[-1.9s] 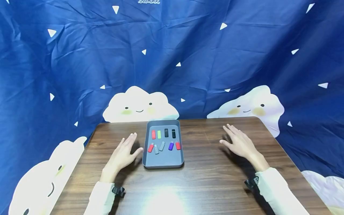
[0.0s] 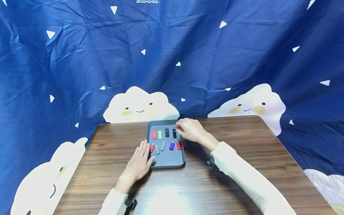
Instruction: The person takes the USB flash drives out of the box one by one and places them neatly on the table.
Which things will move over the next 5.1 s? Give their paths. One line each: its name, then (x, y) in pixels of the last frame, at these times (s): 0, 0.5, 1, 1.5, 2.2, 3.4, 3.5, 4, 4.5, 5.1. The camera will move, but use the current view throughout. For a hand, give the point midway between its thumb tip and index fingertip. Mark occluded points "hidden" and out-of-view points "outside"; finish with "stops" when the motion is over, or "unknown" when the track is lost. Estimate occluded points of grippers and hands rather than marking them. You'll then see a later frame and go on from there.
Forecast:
right hand: (180, 129) (173, 128) (165, 128) (161, 129) (157, 131) (158, 136) (157, 136) (157, 134) stops

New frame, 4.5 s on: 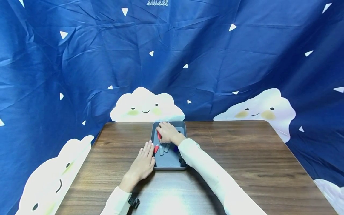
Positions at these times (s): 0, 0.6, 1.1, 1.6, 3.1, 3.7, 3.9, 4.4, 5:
red USB flash drive: (159, 136) (159, 134) (161, 134) (163, 134) (177, 134) (183, 133) (185, 133) (190, 134) (195, 133)
right hand: (162, 135) (162, 134) (164, 134) (165, 133) (180, 134) (185, 133) (187, 133) (193, 134) (197, 133)

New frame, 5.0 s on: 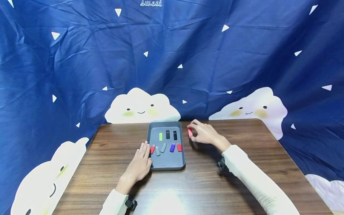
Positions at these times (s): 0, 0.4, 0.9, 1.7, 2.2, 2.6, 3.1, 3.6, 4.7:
right hand: (193, 132) (195, 132) (196, 131) (197, 131) (196, 131) (196, 132) (196, 132) (197, 130) (189, 125)

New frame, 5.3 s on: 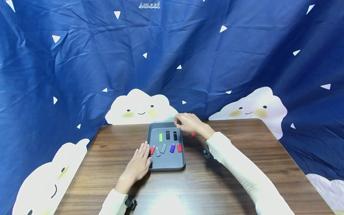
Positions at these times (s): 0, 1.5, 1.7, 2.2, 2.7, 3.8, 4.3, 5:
right hand: (181, 125) (169, 126) (168, 127) (165, 129) (163, 130) (163, 135) (163, 137) (165, 139)

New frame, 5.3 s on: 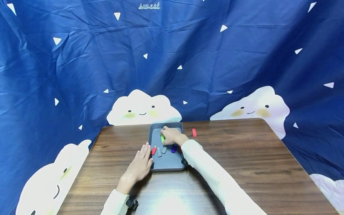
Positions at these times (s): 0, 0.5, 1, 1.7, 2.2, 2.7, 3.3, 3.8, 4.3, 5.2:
green USB flash drive: (163, 138) (163, 138) (163, 137) (167, 135) (174, 132) (182, 130) (190, 130) (197, 129) (200, 130) (202, 132)
right hand: (166, 139) (166, 138) (166, 136) (170, 135) (177, 131) (185, 130) (193, 130) (200, 129) (203, 129) (205, 132)

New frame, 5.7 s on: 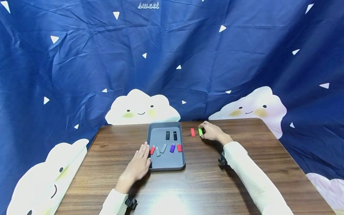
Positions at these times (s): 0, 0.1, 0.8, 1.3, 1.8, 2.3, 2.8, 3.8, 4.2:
right hand: (204, 132) (204, 131) (203, 132) (203, 132) (204, 132) (203, 131) (201, 130) (187, 127) (183, 126)

